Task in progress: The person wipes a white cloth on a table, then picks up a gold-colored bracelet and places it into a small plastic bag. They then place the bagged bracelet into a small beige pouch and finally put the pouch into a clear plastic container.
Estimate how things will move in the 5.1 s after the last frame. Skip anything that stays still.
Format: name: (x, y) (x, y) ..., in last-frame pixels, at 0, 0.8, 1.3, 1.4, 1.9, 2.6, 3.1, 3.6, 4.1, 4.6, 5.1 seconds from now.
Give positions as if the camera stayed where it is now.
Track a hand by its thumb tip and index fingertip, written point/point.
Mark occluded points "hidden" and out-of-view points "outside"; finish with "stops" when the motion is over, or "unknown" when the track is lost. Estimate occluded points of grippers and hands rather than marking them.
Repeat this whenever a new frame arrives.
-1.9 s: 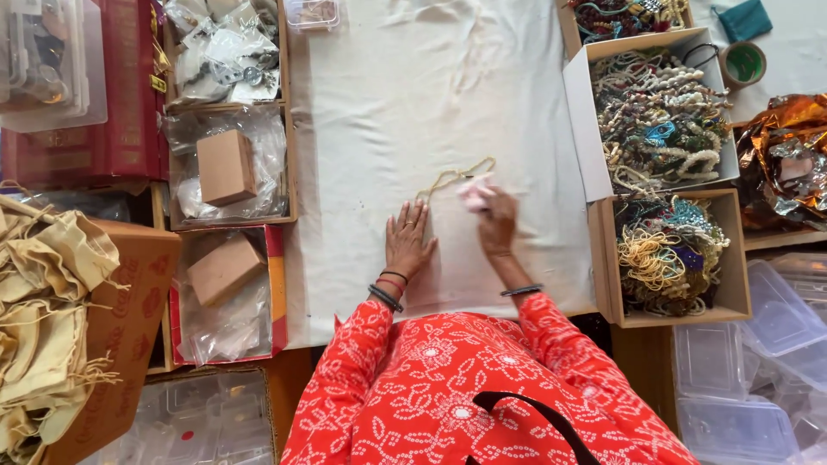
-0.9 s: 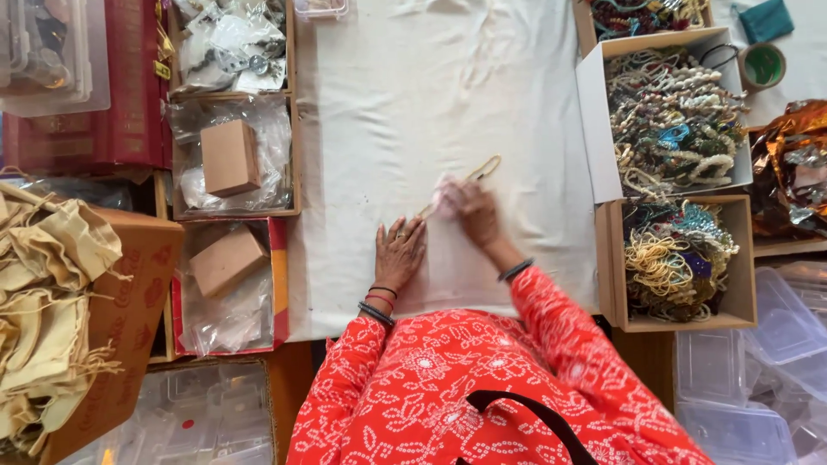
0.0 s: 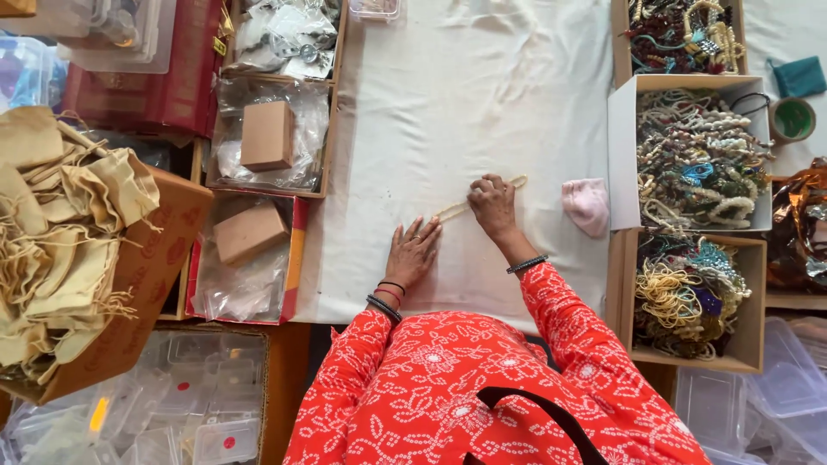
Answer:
left hand: (433, 252)/(439, 224) (457, 212)/(460, 216) (443, 195)/(455, 188) (446, 198)/(459, 193) (456, 209)/(460, 219) (448, 200)/(463, 196) (448, 199)/(460, 202) (456, 209)/(464, 202) (462, 216)/(469, 214) (459, 216)/(471, 216) (466, 225)/(469, 226)
right hand: (469, 201)/(468, 198) (471, 203)/(475, 200) (464, 220)/(461, 210) (461, 215)/(459, 207) (465, 212)/(466, 202) (465, 210)/(465, 203) (468, 211)/(467, 201) (465, 212)/(460, 206) (470, 213)/(471, 192) (476, 209)/(474, 194) (469, 223)/(457, 205)

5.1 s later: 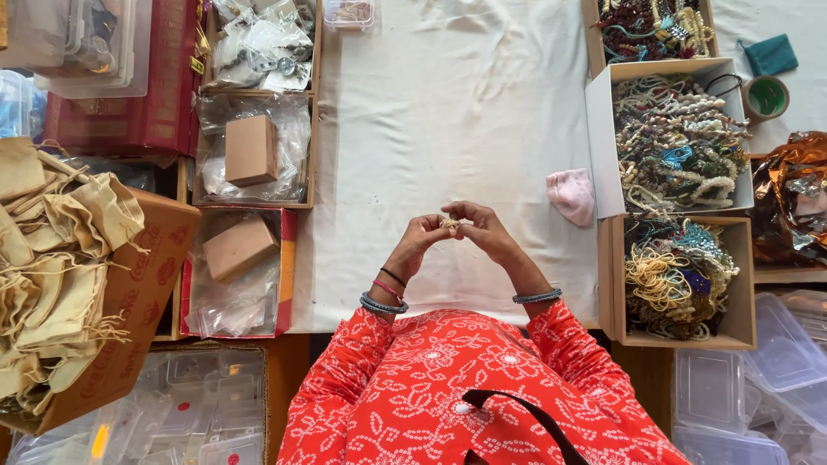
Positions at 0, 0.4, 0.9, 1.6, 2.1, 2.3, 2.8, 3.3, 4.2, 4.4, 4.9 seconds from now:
gold chain bracelet: (448, 223) (450, 215) (450, 216) (440, 186) (443, 172) (432, 189) stops
left hand: (453, 228)/(456, 229) (447, 220)/(447, 216) (452, 223)/(446, 208) (437, 190)/(432, 185) (430, 178)/(427, 171) (422, 189)/(424, 169) (364, 233)/(355, 217) (114, 326)/(112, 312) (92, 341)/(64, 326) (20, 372)/outside (245, 309)/(228, 291)
right hand: (456, 226)/(443, 208) (454, 219)/(450, 202) (459, 215)/(463, 180) (447, 190)/(454, 176) (456, 178)/(461, 163) (458, 180)/(460, 172) (452, 210)/(446, 201) (448, 230)/(439, 218) (449, 235)/(446, 223) (456, 226)/(452, 218) (462, 218)/(454, 206)

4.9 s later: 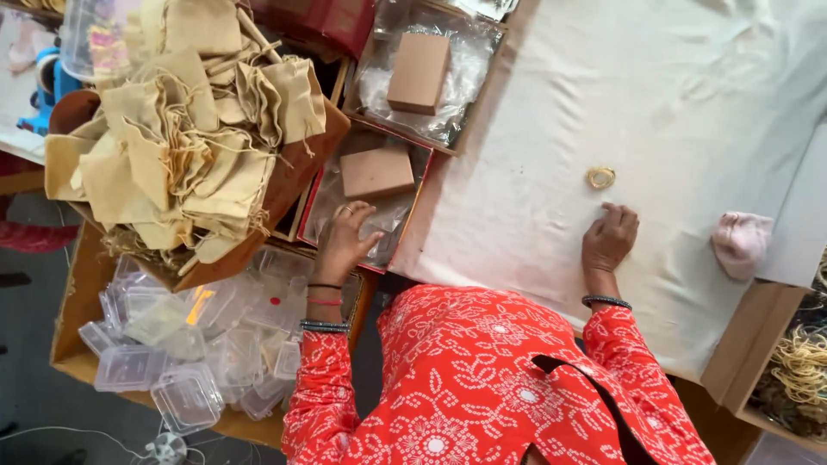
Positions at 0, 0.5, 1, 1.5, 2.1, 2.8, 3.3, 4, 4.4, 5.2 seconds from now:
small clear plastic zip bag: hidden (370, 241) (372, 241) (373, 238) (396, 197) (542, 202) (534, 211) (558, 228) (559, 229) (572, 224)
left hand: (380, 230)/(370, 208) (361, 246)/(356, 233) (360, 245)/(355, 238) (369, 243)/(367, 239) (389, 187)/(391, 187) (527, 196)/(541, 199) (526, 196)/(524, 182) (556, 246)/(568, 197) (554, 245)/(568, 198) (574, 231)/(576, 207)
right hand: (607, 220)/(605, 205) (608, 219)/(605, 205) (607, 219)/(605, 205) (608, 218)/(604, 204) (609, 218)/(606, 205) (541, 207)/(534, 201) (555, 219)/(551, 212) (570, 221)/(560, 218) (575, 220)/(567, 217) (583, 215)/(586, 206)

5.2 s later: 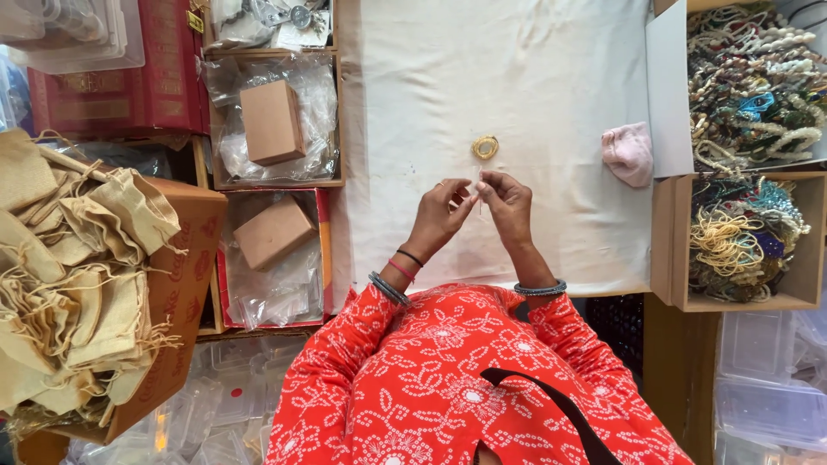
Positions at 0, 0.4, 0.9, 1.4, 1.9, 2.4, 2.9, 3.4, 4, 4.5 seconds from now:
gold chain bracelet: (486, 147) (486, 147) (486, 147) (486, 147) (486, 147) (486, 147) (481, 152) (505, 158) (504, 182) (496, 196)
small clear plastic zip bag: (474, 196) (473, 198) (472, 202) (476, 197) (494, 210) (460, 215) (457, 209) (460, 202) (479, 195) (490, 202)
left hand: (477, 203)/(469, 179) (473, 195)/(472, 190) (458, 189)/(457, 192) (470, 191)/(463, 191) (497, 229)/(490, 178) (479, 220)/(450, 185) (478, 216)/(449, 179) (484, 210)/(455, 172) (502, 203)/(475, 163) (510, 212)/(490, 169)
right hand: (480, 184)/(480, 173) (478, 185)/(474, 186) (478, 190)/(474, 191) (486, 200)/(473, 190) (501, 198)/(487, 193) (503, 146)/(504, 143) (494, 142)/(493, 138) (509, 158)/(516, 152) (512, 173)/(510, 173) (502, 193)/(501, 186)

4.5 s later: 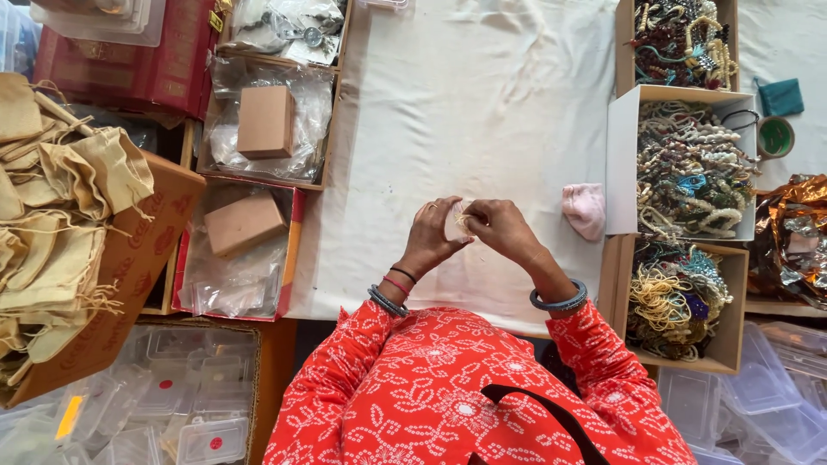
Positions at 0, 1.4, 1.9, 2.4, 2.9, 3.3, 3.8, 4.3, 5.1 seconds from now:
gold chain bracelet: (463, 220) (446, 227) (452, 195) (466, 191) stops
small clear plastic zip bag: (456, 222) (456, 222) (464, 194) (473, 192) stops
small beige drawstring pouch: hidden hidden hidden hidden hidden outside outside (179, 209) (432, 208)
left hand: (473, 240)/(460, 197) (441, 212)/(451, 212) (412, 193)/(425, 186) (394, 225)/(401, 219) (343, 249)/(352, 246) (105, 292)/(108, 285) outside (159, 233)/(174, 261) (434, 228)/(440, 210)
right hand: (468, 221)/(468, 215) (473, 216)/(473, 213) (479, 190)/(479, 188) (460, 210)/(475, 180) (475, 210)/(488, 194) (476, 219)/(490, 208) (491, 221)/(504, 211) (461, 224)/(473, 213) (448, 208)/(441, 212)

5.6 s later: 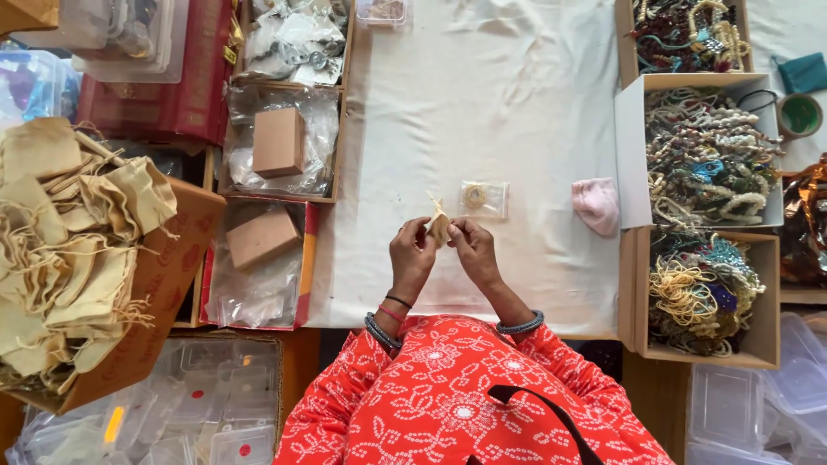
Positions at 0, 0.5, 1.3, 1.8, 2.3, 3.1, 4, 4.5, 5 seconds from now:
gold chain bracelet: (476, 196) (476, 196) (481, 192) (479, 223) (475, 216) (490, 226) hidden hidden hidden
small clear plastic zip bag: (485, 199) (485, 199) (485, 193) (483, 209) (482, 213) (494, 224) (461, 227) (464, 222) hidden
small beige drawstring pouch: (438, 226) (431, 209) (446, 206) (429, 208) (429, 208) (434, 207) (438, 207) stops
left hand: (431, 233)/(428, 218) (428, 220)/(427, 211) (468, 206)/(450, 164) (476, 210)/(485, 202) (468, 212)/(473, 193) (459, 233)/(447, 220) (448, 219)/(443, 222) (455, 222)/(449, 223) (458, 226)/(453, 227)
right hand: (451, 225)/(445, 225) (453, 222)/(455, 221) (489, 190)/(494, 187) (494, 204)/(496, 181) (494, 214)/(496, 197) (500, 231)/(501, 219) (469, 232)/(465, 223) (461, 226)/(464, 218) (463, 228)/(461, 224)

